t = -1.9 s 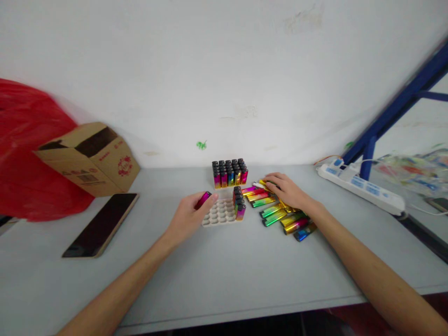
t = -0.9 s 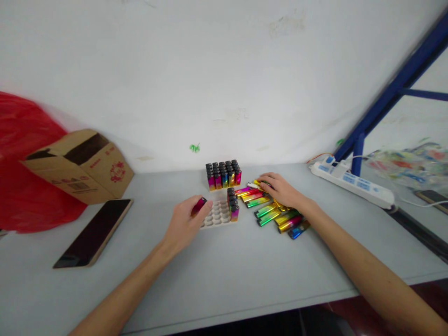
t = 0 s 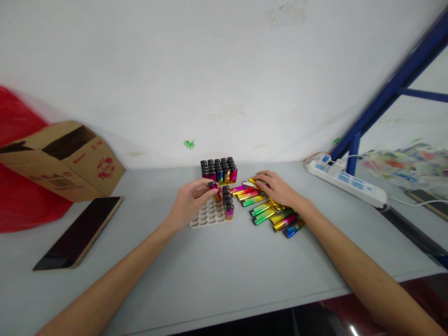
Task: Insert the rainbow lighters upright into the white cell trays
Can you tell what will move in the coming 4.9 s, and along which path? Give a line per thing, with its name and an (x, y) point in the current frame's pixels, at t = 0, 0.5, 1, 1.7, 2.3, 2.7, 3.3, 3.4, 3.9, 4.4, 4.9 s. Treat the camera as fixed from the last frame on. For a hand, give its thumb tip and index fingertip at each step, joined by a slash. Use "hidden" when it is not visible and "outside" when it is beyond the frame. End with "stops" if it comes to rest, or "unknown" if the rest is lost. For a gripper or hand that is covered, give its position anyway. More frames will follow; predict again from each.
gold lighter: hidden hidden hidden (246, 181) (235, 154) (194, 194) (196, 199) (199, 200) (197, 204) stops
left hand: (220, 190)/(217, 187) (220, 198)/(221, 192) (212, 184)/(216, 179) (247, 185)/(252, 189) (231, 148)/(226, 134) (206, 182)/(209, 174) (211, 195)/(202, 206) (213, 198)/(200, 209) (209, 201)/(194, 215) (209, 201)/(196, 216) (214, 199)/(199, 212)
right hand: (257, 182)/(250, 180) (255, 184)/(252, 181) (256, 180)/(254, 182) (266, 169)/(259, 171) (261, 173)/(259, 179) stops

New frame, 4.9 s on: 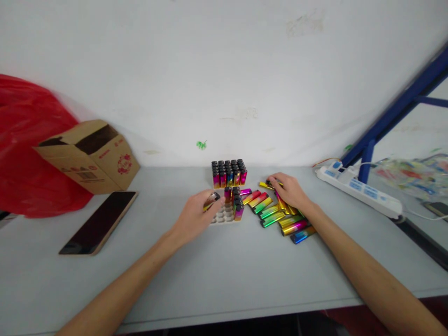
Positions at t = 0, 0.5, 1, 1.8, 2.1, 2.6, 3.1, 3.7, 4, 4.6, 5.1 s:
gold lighter: (210, 203) (212, 193) (223, 196) (228, 198) stops
green-gold lighter: (272, 218) (272, 218) (272, 218) (272, 218) (272, 218) (272, 218) (272, 218) (272, 216) (272, 214) (271, 210) (231, 199)
left hand: (225, 198)/(210, 210) (220, 191)/(213, 192) (230, 195)/(221, 192) (230, 199)/(226, 195) (229, 199)/(225, 196) (229, 201)/(228, 199) (242, 204)/(243, 206) (266, 221)/(280, 209) (259, 223)/(275, 211) (271, 219)/(282, 208) (240, 189)/(234, 192)
right hand: (270, 179)/(267, 183) (270, 178)/(267, 184) (269, 179)/(266, 183) (269, 180)/(266, 182) (269, 180)/(265, 182) (269, 180)/(265, 182) (268, 178)/(265, 183) (289, 166)/(279, 173) (280, 171)/(271, 181) (286, 167)/(276, 180) (283, 169)/(276, 182)

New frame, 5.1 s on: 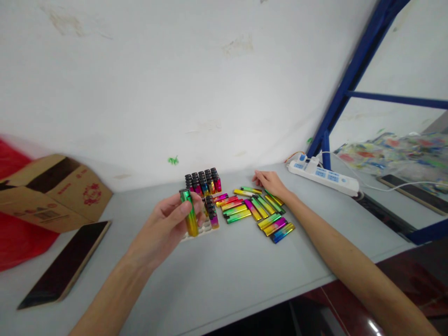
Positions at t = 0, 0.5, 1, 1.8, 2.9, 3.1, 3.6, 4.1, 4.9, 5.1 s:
green-gold lighter: (190, 213) (187, 222) (192, 225) (196, 217) (202, 213) stops
green-gold lighter: (239, 217) (239, 217) (239, 217) (239, 217) (239, 217) (239, 217) (243, 220) (238, 239) (184, 222) (184, 223)
left hand: (195, 202)/(196, 205) (194, 206)/(190, 231) (199, 214)/(195, 231) (202, 212)/(201, 207) (203, 214)/(206, 202) (230, 225)/(237, 221) (235, 227)/(241, 221) (238, 235)/(242, 237) (191, 205)/(195, 222) (192, 206)/(191, 230)

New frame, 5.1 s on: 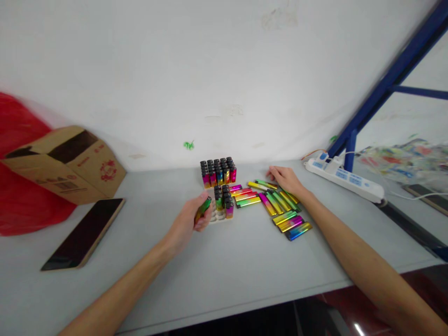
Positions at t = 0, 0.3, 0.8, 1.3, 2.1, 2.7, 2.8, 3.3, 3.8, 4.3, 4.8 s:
green-gold lighter: (202, 209) (202, 212) (200, 210) (201, 209) (219, 206) stops
green-gold lighter: (249, 201) (249, 201) (249, 201) (249, 201) (249, 201) (249, 201) hidden hidden hidden (251, 212) (241, 199)
magenta-gold lighter: (235, 188) (235, 188) (235, 188) (235, 188) (235, 188) (235, 188) (235, 188) (238, 191) (245, 203) (242, 197) (242, 197)
left hand: (210, 192)/(206, 216) (208, 199)/(205, 219) (207, 198)/(204, 218) (208, 195)/(209, 209) (220, 211)/(221, 203) (251, 223)/(260, 217) (257, 219)/(268, 206) (251, 206)/(256, 193) (247, 225)/(262, 211) (258, 226)/(273, 214) (234, 206)/(229, 200)

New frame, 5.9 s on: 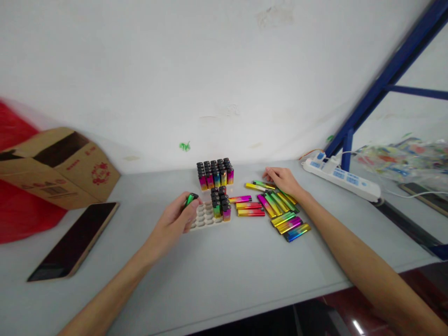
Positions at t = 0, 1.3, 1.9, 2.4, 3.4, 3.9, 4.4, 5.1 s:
green-gold lighter: (188, 203) (190, 207) (218, 215) stops
red-gold lighter: (251, 213) (251, 213) (251, 213) (251, 213) (253, 214) (252, 223) (202, 203) (192, 211)
left hand: (200, 201)/(197, 210) (196, 208)/(197, 208) (213, 219)/(219, 212) (215, 218)/(222, 207) (245, 219)/(254, 213) (252, 226)/(261, 221) (215, 204)/(211, 209) (203, 209)/(197, 218)

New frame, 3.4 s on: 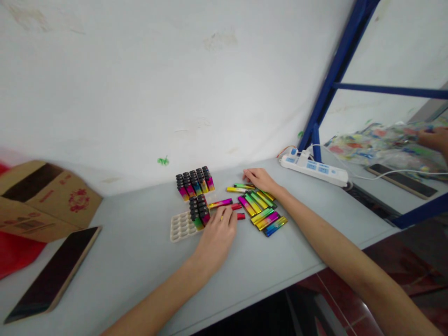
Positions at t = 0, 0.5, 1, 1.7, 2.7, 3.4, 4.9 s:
red-gold lighter: (234, 217) (228, 226) (176, 215) (171, 224) (184, 207) stops
red-gold lighter: (232, 207) (232, 207) (232, 207) (232, 207) (232, 207) (232, 207) (186, 218)
left hand: (227, 223)/(236, 216) (228, 229)/(237, 223) (189, 214)/(188, 220) (183, 220)/(179, 230) (184, 205)/(186, 201) (174, 210)/(170, 192) (196, 213)/(200, 211)

